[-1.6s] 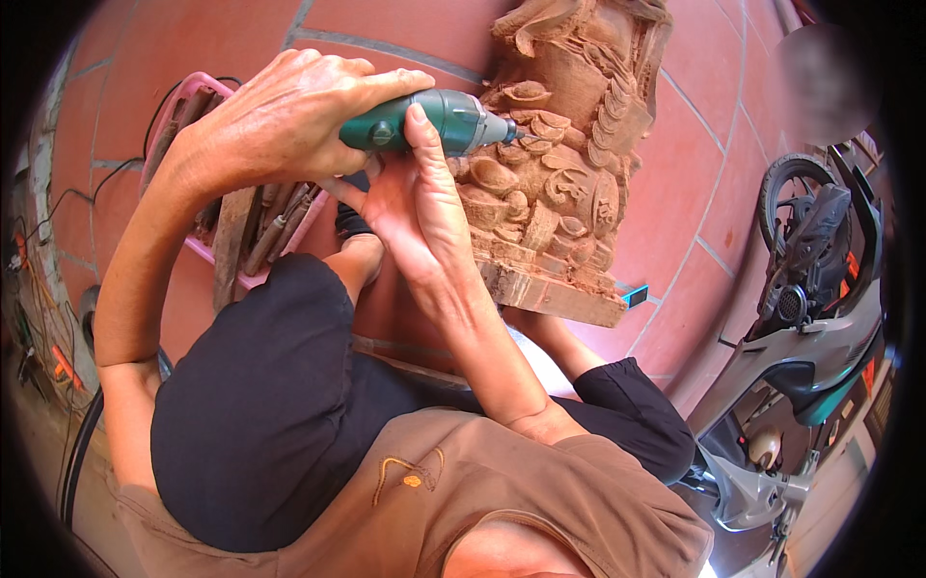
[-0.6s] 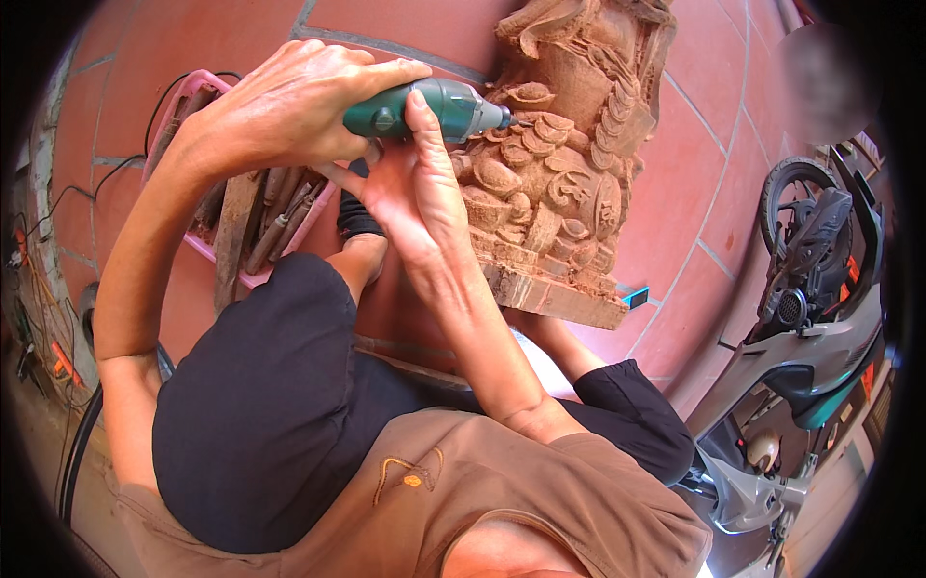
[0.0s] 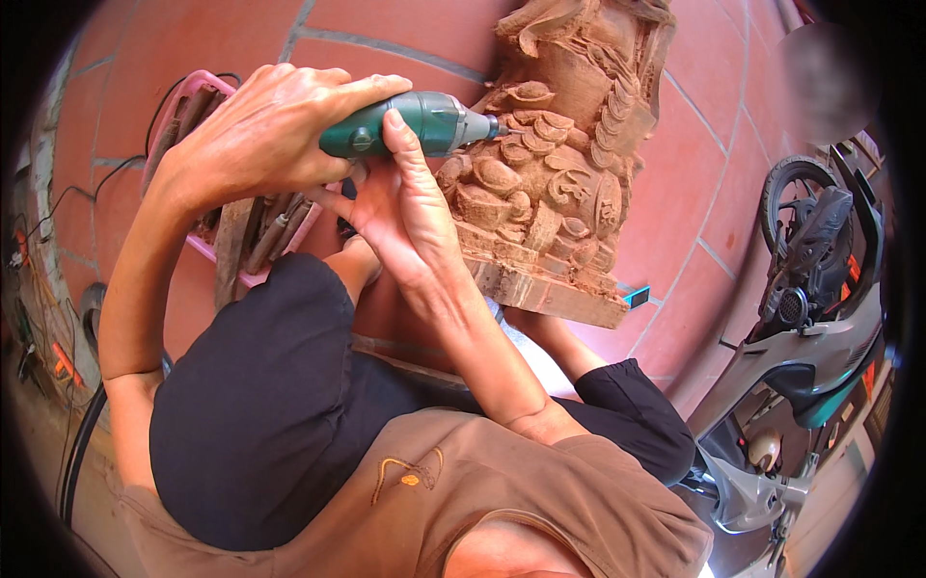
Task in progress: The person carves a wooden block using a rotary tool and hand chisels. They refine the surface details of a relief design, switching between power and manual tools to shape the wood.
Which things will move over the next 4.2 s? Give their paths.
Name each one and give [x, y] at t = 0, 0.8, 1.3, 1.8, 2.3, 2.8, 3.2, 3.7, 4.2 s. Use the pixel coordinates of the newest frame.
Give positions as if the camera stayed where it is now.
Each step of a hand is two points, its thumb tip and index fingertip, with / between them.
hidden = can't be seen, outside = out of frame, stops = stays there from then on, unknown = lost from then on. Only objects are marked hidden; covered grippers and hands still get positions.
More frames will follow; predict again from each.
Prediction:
green corded rotary tool: [407, 126] [407, 127] [405, 137] [408, 146] [417, 152] [403, 138] [404, 131] [390, 137] [400, 133]
left hand: [333, 149]/[402, 81] [333, 150]/[400, 83] [344, 162]/[396, 94] [329, 166]/[400, 97] [335, 173]/[408, 103] [325, 166]/[391, 93] [331, 158]/[394, 90] [323, 161]/[379, 96] [343, 160]/[388, 93]
right hand: [399, 117]/[361, 99] [397, 116]/[360, 103] [398, 126]/[360, 109] [399, 138]/[360, 121] [410, 145]/[372, 127] [394, 130]/[358, 112] [395, 123]/[360, 109] [379, 127]/[345, 118] [390, 124]/[356, 111]

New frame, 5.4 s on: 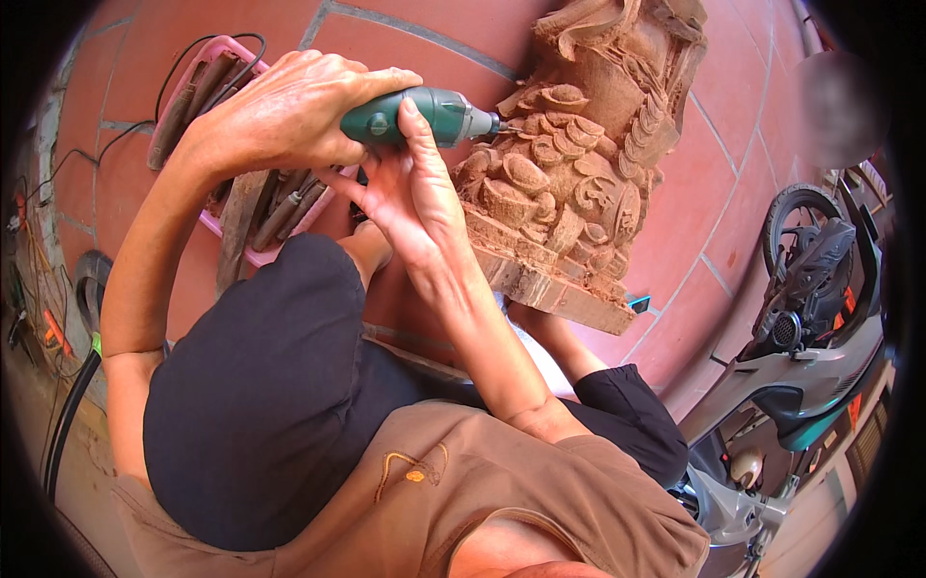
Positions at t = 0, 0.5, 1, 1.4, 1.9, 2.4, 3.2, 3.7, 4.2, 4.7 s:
green corded rotary tool: [420, 117] [428, 109] [424, 114] [419, 119] [395, 130] [409, 133] [407, 133] [415, 126] [412, 132] [412, 134]
left hand: [357, 136]/[414, 76] [364, 124]/[420, 69] [366, 133]/[419, 77] [351, 144]/[404, 77] [335, 157]/[386, 90] [360, 150]/[401, 96] [361, 147]/[400, 95] [353, 150]/[405, 90] [355, 156]/[401, 93] [350, 158]/[402, 98]
right hand: [412, 105]/[373, 94] [426, 97]/[387, 84] [423, 101]/[382, 90] [416, 106]/[374, 96] [387, 122]/[352, 112] [401, 129]/[366, 117] [399, 125]/[366, 121] [409, 116]/[378, 113] [405, 123]/[370, 119] [407, 125]/[372, 119]

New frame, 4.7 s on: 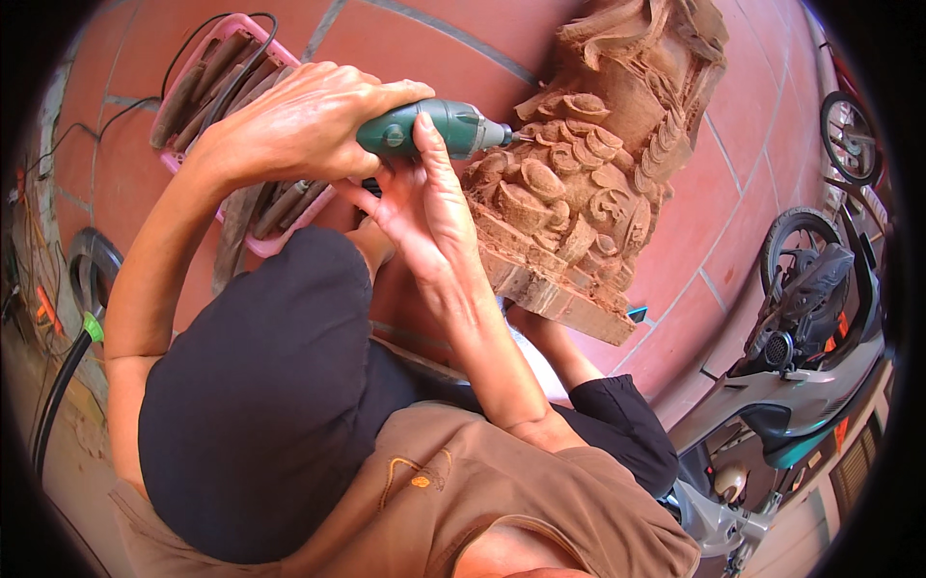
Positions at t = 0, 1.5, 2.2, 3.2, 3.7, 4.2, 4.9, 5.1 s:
green corded rotary tool: [431, 130] [415, 148] [430, 131] [422, 128] [454, 131] [518, 183] [481, 205] [476, 207]
left hand: [365, 150]/[423, 92] [340, 173]/[403, 108] [373, 150]/[415, 99] [363, 152]/[407, 95] [379, 169]/[449, 68] [301, 241]/[437, 112] [273, 289]/[286, 191] [282, 287]/[314, 176]
right hand: [427, 121]/[389, 110] [412, 136]/[366, 127] [429, 121]/[393, 112] [420, 115]/[381, 110] [448, 137]/[427, 111] [582, 180]/[534, 135] [550, 182]/[485, 123] [545, 184]/[479, 130]

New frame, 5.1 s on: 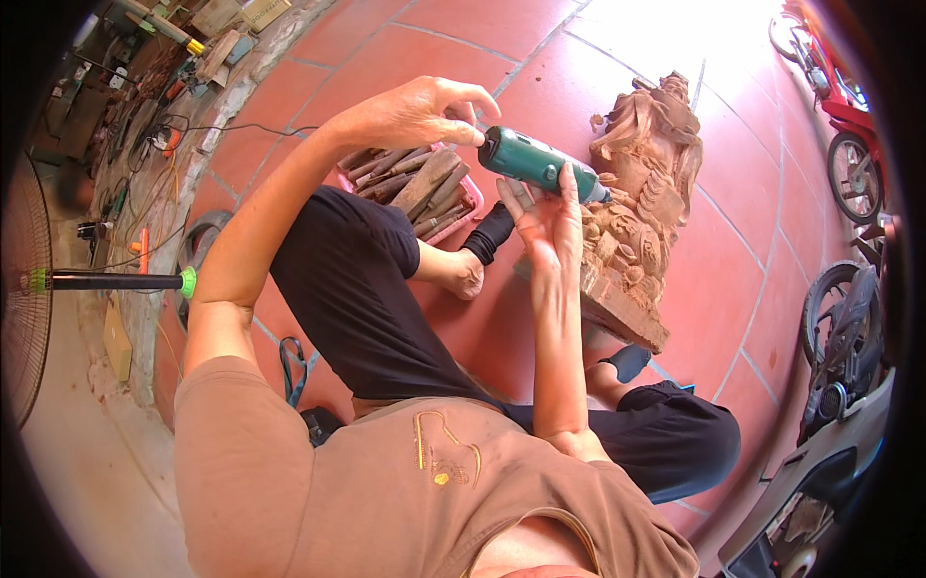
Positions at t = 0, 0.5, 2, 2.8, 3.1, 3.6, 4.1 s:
green corded rotary tool: [538, 163] [523, 169] [543, 173] [558, 150] [571, 133] [624, 120] [671, 124]
left hand: [478, 140]/[493, 123] [464, 155]/[484, 134] [489, 197]/[509, 154] [498, 153]/[525, 121] [487, 100]/[507, 23] [298, 173]/[283, 148] [356, 175]/[348, 168]
right hand: [567, 167]/[541, 159] [549, 168]/[523, 161] [526, 163]/[503, 149] [540, 143]/[518, 119] [593, 141]/[567, 114] [662, 149]/[621, 104] [709, 178]/[661, 117]

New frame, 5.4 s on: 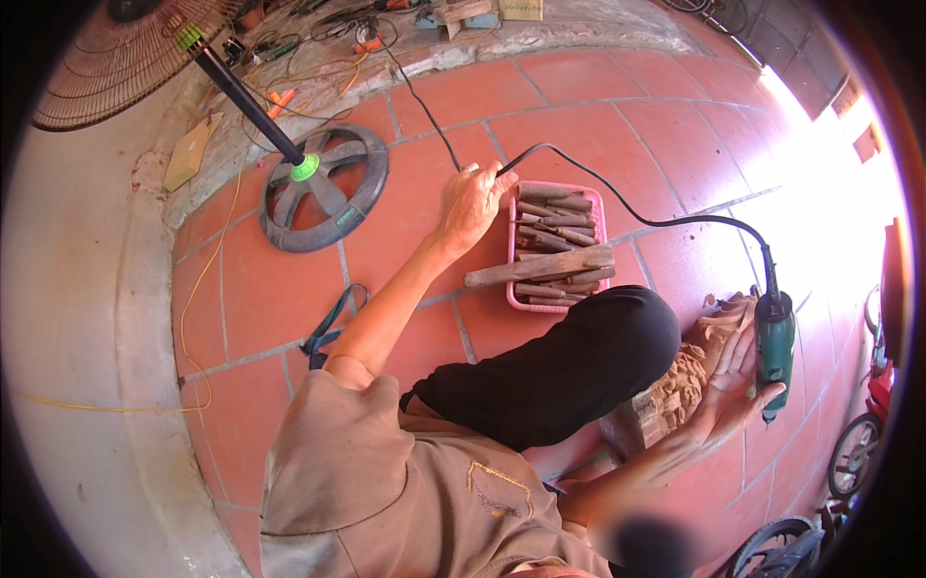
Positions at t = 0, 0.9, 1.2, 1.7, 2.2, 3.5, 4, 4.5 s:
green corded rotary tool: [774, 351] [768, 346] [769, 343] [767, 342] hidden [658, 283] [626, 274] [597, 260]
left hand: [514, 176]/[495, 172] [505, 175]/[485, 177] [516, 190]/[495, 190] [567, 250]/[539, 242] [600, 380]/[580, 360] [395, 190]/[395, 189] [550, 242]/[553, 203] [569, 288]/[576, 245]

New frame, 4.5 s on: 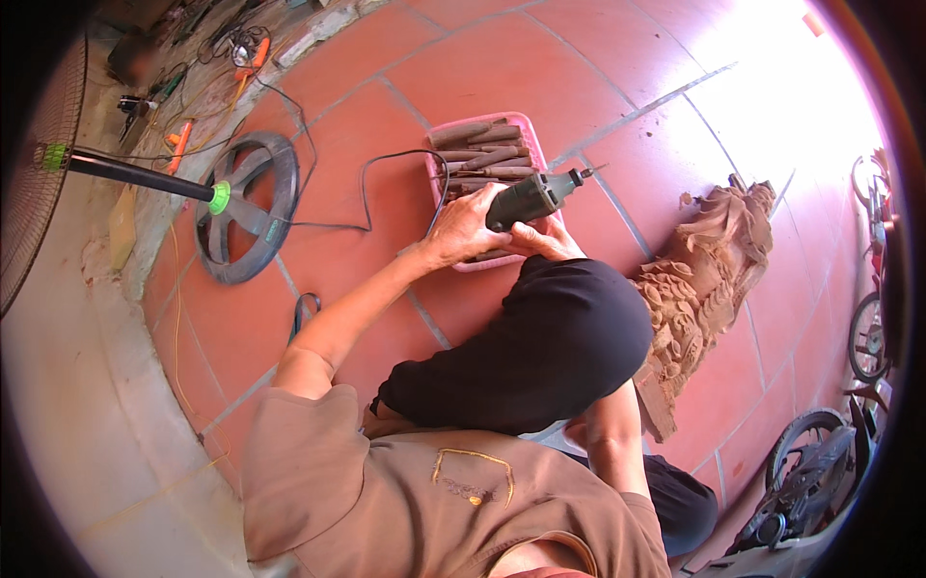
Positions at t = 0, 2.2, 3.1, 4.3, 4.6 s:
green corded rotary tool: [530, 199] [396, 173] hidden [463, 180] [463, 180]
left hand: [506, 239]/[501, 188] [392, 199]/[371, 177] [440, 234]/[451, 209] [610, 259]/[634, 261] [628, 271]/[655, 272]
right hand: [513, 227]/[506, 203] [626, 430]/[623, 422] [682, 465]/[686, 459] [693, 350]/[701, 329] [707, 325]/[713, 308]

